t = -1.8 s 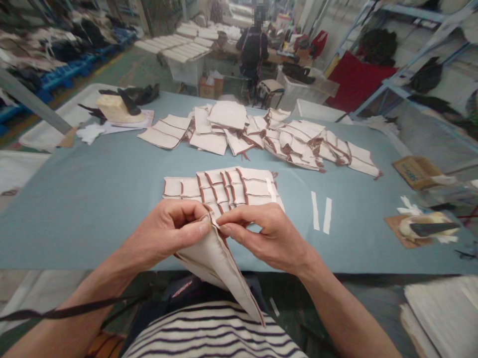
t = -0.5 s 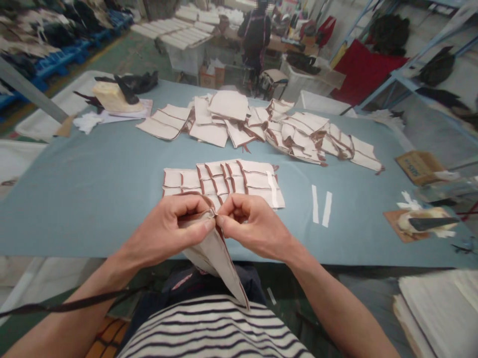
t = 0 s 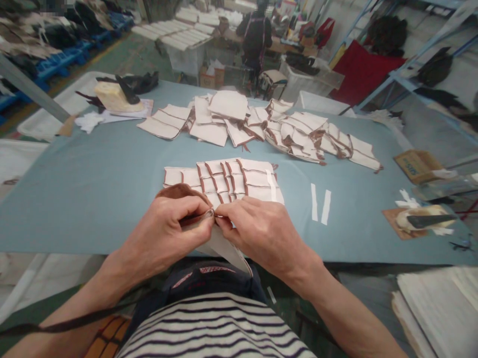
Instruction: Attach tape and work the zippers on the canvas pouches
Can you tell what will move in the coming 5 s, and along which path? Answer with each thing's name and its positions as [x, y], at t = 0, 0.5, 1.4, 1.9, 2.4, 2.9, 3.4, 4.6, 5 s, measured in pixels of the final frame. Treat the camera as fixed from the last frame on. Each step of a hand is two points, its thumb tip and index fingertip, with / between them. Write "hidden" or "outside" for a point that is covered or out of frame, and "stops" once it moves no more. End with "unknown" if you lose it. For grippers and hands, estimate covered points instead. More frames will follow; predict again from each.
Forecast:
cream canvas pouch with brown lining: [220, 242] [222, 258] [221, 238] [218, 247] [219, 239] [222, 239] [225, 240] [219, 246] [217, 252]
left hand: [209, 218]/[206, 233] [213, 224]/[214, 233] [210, 216]/[216, 225] [211, 221]/[210, 233] [210, 216]/[212, 228] [213, 209]/[216, 221] [217, 219]/[220, 230] [214, 221]/[196, 243] [211, 220]/[203, 241]
right hand: [222, 214]/[222, 224] [218, 223]/[221, 225] [220, 212]/[219, 219] [217, 222]/[223, 222] [221, 217]/[219, 221] [221, 212]/[221, 218] [222, 212]/[228, 216] [212, 233]/[220, 226] [202, 237]/[209, 219]

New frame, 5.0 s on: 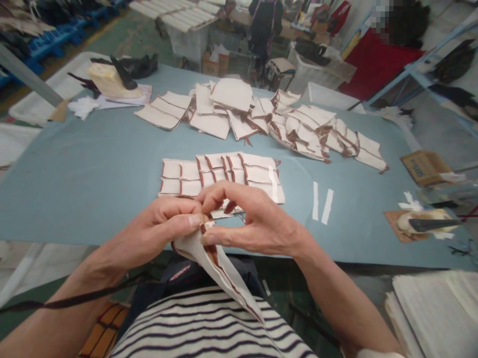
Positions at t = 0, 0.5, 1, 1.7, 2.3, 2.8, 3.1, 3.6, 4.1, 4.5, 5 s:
cream canvas pouch with brown lining: [212, 259] [211, 258] [212, 283] [212, 270] [218, 243] [222, 222] [218, 212] [199, 195] [197, 199] [200, 193] [203, 201]
pink thread snips: hidden hidden hidden hidden [247, 223] [246, 224] [260, 213] [215, 190] stops
left hand: [207, 222]/[198, 244] [207, 238]/[181, 262] [202, 262]/[196, 274] [204, 247]/[196, 257] [205, 217]/[202, 233] [207, 207]/[203, 215] [206, 195]/[198, 206] [201, 189]/[196, 195] [199, 185]/[189, 196] [198, 182]/[191, 191] [202, 186]/[197, 192]
right hand: [196, 242]/[205, 222] [184, 278]/[224, 244] [201, 266]/[219, 265] [210, 236]/[217, 247] [251, 199]/[252, 207] [243, 223]/[247, 225] [260, 213]/[262, 221] [215, 189]/[211, 197] [219, 189]/[213, 195] [218, 189]/[213, 195] [218, 189]/[214, 200]

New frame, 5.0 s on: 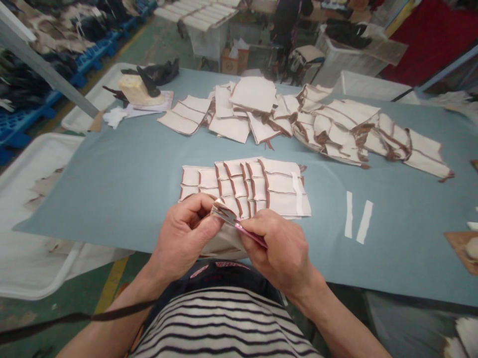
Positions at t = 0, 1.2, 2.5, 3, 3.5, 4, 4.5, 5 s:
cream canvas pouch with brown lining: [226, 237] [236, 243] [246, 260] [247, 256] [234, 252] [239, 251] [235, 250] [226, 270]
pink thread snips: [240, 228] [262, 218] hidden hidden hidden hidden hidden hidden
left hand: [225, 219]/[219, 224] [229, 229]/[227, 237] [240, 240]/[244, 254] [242, 238]/[245, 254] [237, 230]/[228, 243] [229, 223]/[230, 237] [222, 226]/[220, 238] [227, 243]/[209, 249]
right hand: [243, 225]/[239, 237] [267, 222]/[261, 222] [252, 235]/[245, 239] [252, 232]/[244, 239] [245, 227]/[242, 238] [239, 224]/[230, 217] [239, 227]/[238, 232] [218, 249]/[240, 257]

